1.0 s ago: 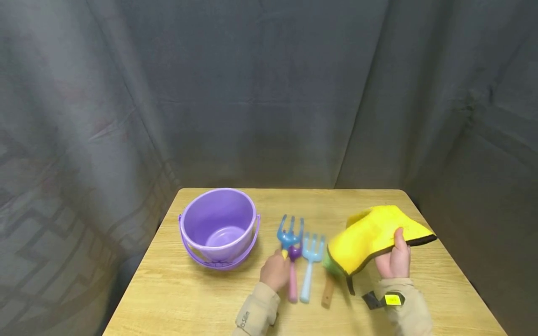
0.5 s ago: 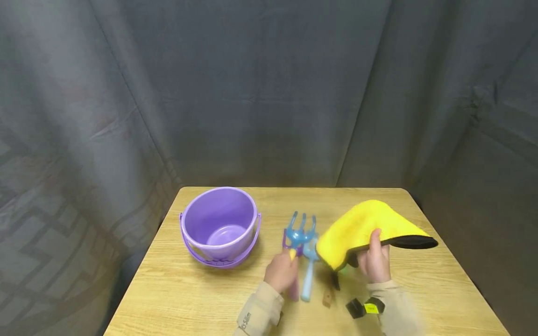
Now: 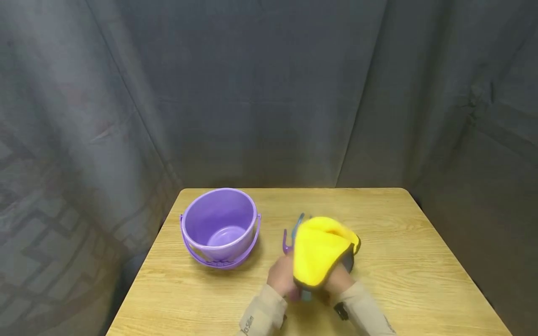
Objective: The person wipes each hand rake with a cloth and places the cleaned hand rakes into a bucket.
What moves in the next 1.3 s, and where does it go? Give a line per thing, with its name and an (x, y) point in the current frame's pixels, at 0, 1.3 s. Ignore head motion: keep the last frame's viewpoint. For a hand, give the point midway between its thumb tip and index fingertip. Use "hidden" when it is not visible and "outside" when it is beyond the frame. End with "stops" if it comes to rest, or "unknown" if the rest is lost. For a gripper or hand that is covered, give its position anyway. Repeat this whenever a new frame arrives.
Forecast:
blue hand rake with yellow handle: (296, 238) (305, 257)
right hand: (316, 273) (310, 258)

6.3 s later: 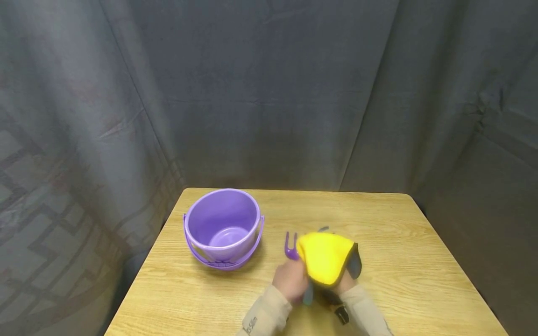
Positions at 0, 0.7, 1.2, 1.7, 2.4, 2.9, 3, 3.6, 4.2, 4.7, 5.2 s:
blue hand rake with yellow handle: (309, 261) (312, 268) (315, 271) (317, 271) (314, 272) (306, 266) (304, 265) (307, 264) (307, 268) (311, 266) (315, 270)
yellow cloth with dark backing: (328, 257) (332, 253) (336, 250) (338, 252) (351, 250) (367, 248) (370, 246) (338, 246) (329, 246) (331, 245) (340, 247)
right hand: (330, 271) (333, 259) (333, 245) (342, 246) (362, 243) (385, 237) (384, 233) (336, 252) (323, 262) (327, 255) (342, 252)

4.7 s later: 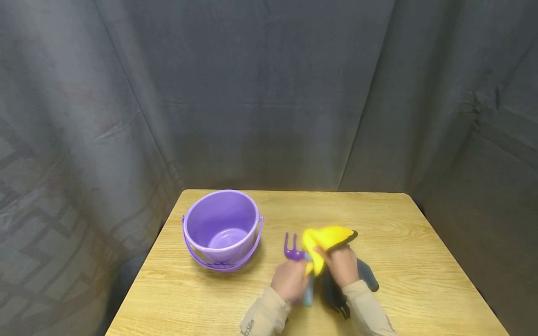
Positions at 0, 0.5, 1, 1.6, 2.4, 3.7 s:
blue hand rake with yellow handle: (310, 267) (314, 271) (314, 273) (311, 271) (301, 268) (313, 255)
yellow cloth with dark backing: (330, 245) (339, 247) (345, 249) (354, 247) (362, 250) (343, 257)
left hand: (311, 280) (315, 284) (316, 284) (313, 286) (302, 285) (320, 260)
right hand: (326, 256) (341, 252) (352, 250) (366, 246) (384, 247) (362, 238)

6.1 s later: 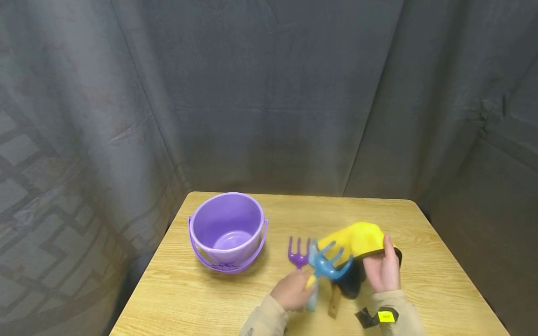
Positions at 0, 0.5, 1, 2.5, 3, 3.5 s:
blue hand rake with yellow handle: (314, 277) (306, 261) (317, 260) (320, 274) (319, 276) (314, 271)
yellow cloth with dark backing: hidden hidden (341, 260) hidden hidden (360, 246)
left hand: (320, 291) (315, 269) (326, 264) (326, 289) (325, 293) (322, 287)

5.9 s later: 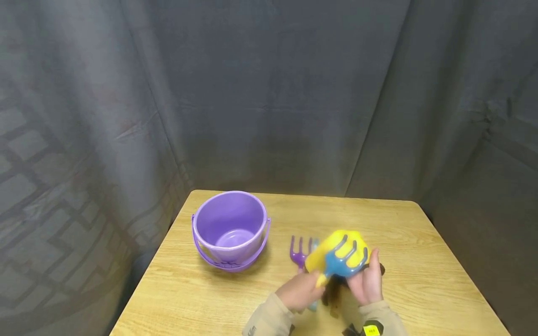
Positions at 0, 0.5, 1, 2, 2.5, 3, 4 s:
blue hand rake with yellow handle: (324, 277) (318, 280) (308, 265) (235, 222) (224, 231) (227, 236) (226, 240)
left hand: (329, 292) (324, 293) (314, 271) (234, 226) (221, 238) (226, 241) (232, 236)

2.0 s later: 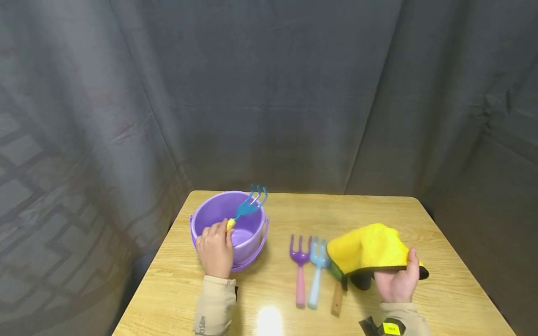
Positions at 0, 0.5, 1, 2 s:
blue hand rake with yellow handle: (232, 222) (221, 232) (225, 237) (225, 241)
left hand: (231, 226) (218, 238) (224, 241) (231, 236)

